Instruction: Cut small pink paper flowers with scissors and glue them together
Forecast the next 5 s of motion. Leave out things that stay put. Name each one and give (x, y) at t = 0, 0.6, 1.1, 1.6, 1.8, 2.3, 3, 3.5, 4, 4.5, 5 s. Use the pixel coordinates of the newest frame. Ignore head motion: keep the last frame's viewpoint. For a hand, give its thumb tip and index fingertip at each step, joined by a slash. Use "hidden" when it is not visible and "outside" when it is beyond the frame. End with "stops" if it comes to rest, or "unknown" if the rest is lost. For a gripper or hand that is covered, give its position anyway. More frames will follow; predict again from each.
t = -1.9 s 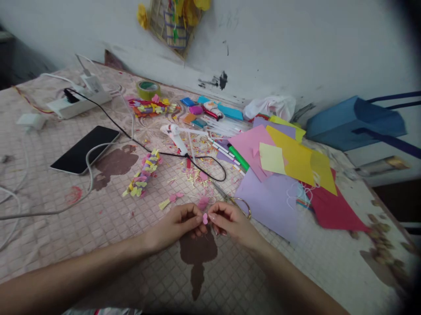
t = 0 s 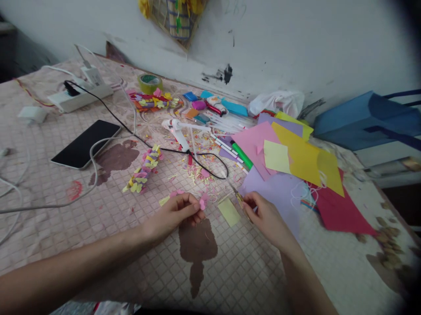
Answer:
gold-handled scissors: (239, 198) (222, 206) (225, 202) (219, 222) (219, 223) (220, 224) (221, 224) (243, 196) (237, 194) stops
small pink paper flower: (203, 204) (207, 216) (205, 212) (198, 196) (197, 195) (197, 196) (197, 196) (201, 201) (203, 209) (207, 218) (207, 218)
left hand: (202, 205)/(198, 211) (207, 217)/(205, 223) (207, 216)/(203, 221) (199, 200)/(198, 204) (198, 199)/(196, 203) (199, 199)/(196, 204) (198, 200)/(196, 203) (201, 206)/(198, 209) (206, 213)/(204, 216) (206, 221)/(206, 226) (207, 220)/(207, 221)
right hand: (240, 204)/(242, 205) (208, 218)/(210, 222) (211, 217)/(211, 218) (219, 227)/(219, 241) (219, 229)/(221, 243) (220, 230)/(226, 243) (217, 229)/(226, 241) (238, 202)/(242, 206) (234, 204)/(229, 201) (211, 219)/(208, 225) (211, 221)/(209, 225)

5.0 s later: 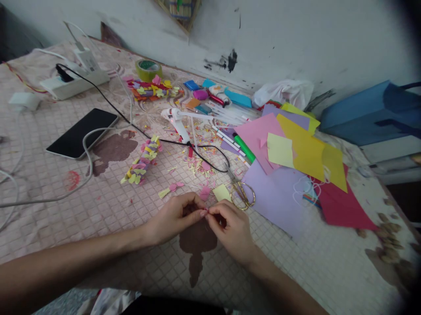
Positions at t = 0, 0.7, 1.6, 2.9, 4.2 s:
small pink paper flower: (207, 211) (206, 211) (202, 217) (205, 205) (198, 210)
small pink paper flower: (180, 184) (180, 184) (180, 184) (200, 206) (199, 206)
left hand: (207, 213)/(207, 214) (207, 209)/(206, 216) (180, 183)/(180, 181) (204, 207)/(201, 208) (197, 209)/(196, 212)
right hand: (211, 214)/(208, 218) (211, 212)/(209, 218) (209, 219)/(207, 222) (208, 205)/(208, 211) (212, 207)/(212, 212)

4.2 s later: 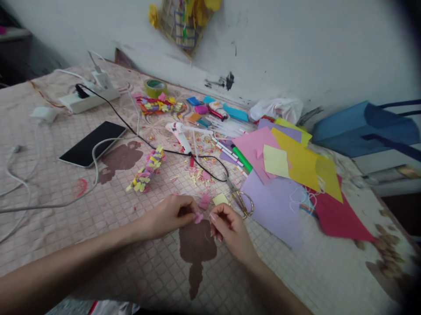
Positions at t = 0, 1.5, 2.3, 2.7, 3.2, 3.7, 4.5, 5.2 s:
gold-handled scissors: (238, 196) (245, 188) stops
white hot glue gun: (180, 136) (180, 136) (180, 136) (180, 136) (178, 132) (231, 123) (248, 175) (234, 192)
small pink paper flower: (199, 218) (192, 232) (192, 232) (192, 232) (192, 232) (192, 232) (193, 230) (182, 194)
small pink paper flower: (200, 214) (195, 222) stops
small pink paper square: (205, 201) (205, 201) (223, 192) (227, 192) (232, 193) (238, 194) stops
left hand: (198, 217)/(197, 220) (172, 195)/(171, 197) (169, 202)/(168, 205) (169, 206)/(165, 209) (163, 201)/(163, 208) (179, 224)/(180, 226) (193, 230)/(190, 230) (182, 194)/(181, 200)
right hand: (212, 214)/(212, 220) (248, 197)/(250, 190) (226, 196)/(220, 191) (215, 174)/(213, 171) (177, 143)/(182, 140) (221, 142)/(221, 150) (235, 190)/(232, 196) (226, 209)/(220, 202)

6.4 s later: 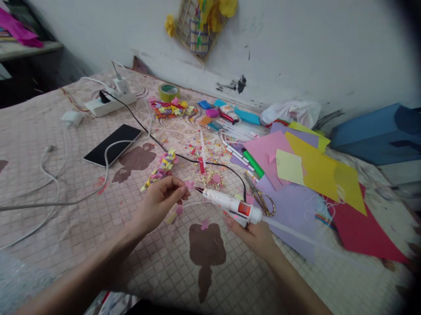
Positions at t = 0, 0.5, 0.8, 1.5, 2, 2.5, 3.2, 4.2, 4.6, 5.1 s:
white hot glue gun: (235, 207) (231, 208) (231, 207) (231, 206) (236, 203) (241, 203) (242, 201) stops
small pink paper flower: (189, 186) (191, 187) (190, 186) (189, 186) (189, 199) (191, 203) hidden (192, 206) hidden hidden
left hand: (186, 189)/(186, 192) (188, 191)/(187, 195) (188, 191)/(187, 196) (188, 191)/(186, 196) (186, 201)/(187, 205) (189, 205)/(189, 211) (193, 209)/(189, 212) (188, 201)/(191, 203) (193, 205)/(192, 207) (200, 216)/(201, 219)
right hand: (228, 217)/(230, 222) (225, 218)/(225, 218) (225, 217)/(226, 219) (224, 216)/(226, 219) (228, 214)/(225, 209) (231, 214)/(228, 213) (231, 213)/(228, 210) (231, 213)/(229, 210) (231, 213)/(229, 214) (233, 211)/(232, 216)

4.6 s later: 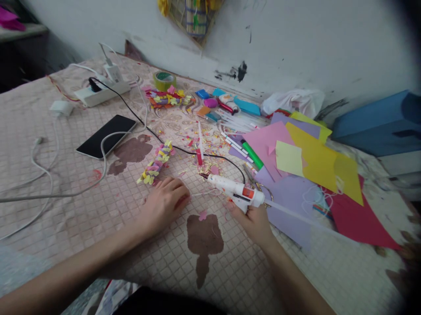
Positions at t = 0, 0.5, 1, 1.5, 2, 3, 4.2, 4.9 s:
white hot glue gun: (239, 192) (241, 190) (242, 190) (241, 196) (239, 199) (236, 201) (242, 194) (243, 193)
small pink paper flower: (203, 215) (203, 215) (202, 211) (189, 199) (188, 200) (187, 199) (188, 195) (188, 198)
left hand: (190, 197)/(189, 199) (197, 208)/(198, 210) (197, 205)/(197, 209) (183, 195)/(187, 197) (183, 204)/(187, 203) (182, 204)/(186, 204) (180, 194)/(182, 196) (183, 197)/(183, 200)
right hand: (229, 204)/(226, 206) (230, 202)/(229, 207) (232, 202)/(229, 206) (234, 211)/(231, 215) (234, 215)/(235, 220) (230, 217)/(232, 222) (234, 208)/(236, 216) (236, 208)/(237, 215)

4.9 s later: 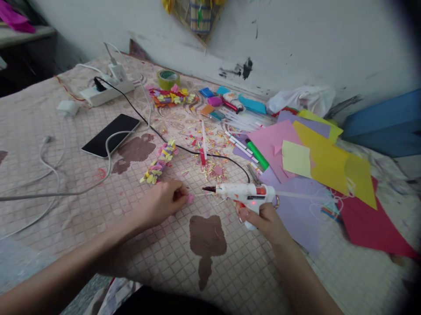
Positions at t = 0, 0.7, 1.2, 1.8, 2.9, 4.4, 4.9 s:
white hot glue gun: (247, 194) (248, 194) (248, 194) (247, 194) (247, 194) (222, 180) (246, 144)
left hand: (186, 197)/(185, 201) (187, 197)/(184, 201) (188, 198)/(185, 198) (191, 199)/(186, 199) (191, 199)/(186, 200) (180, 200)/(184, 201) (178, 203)/(179, 204)
right hand: (240, 210)/(241, 218) (239, 209)/(239, 214) (239, 210)/(238, 213) (239, 210)/(239, 216) (239, 210)/(238, 215) (216, 199)/(212, 196) (235, 155)/(232, 158)

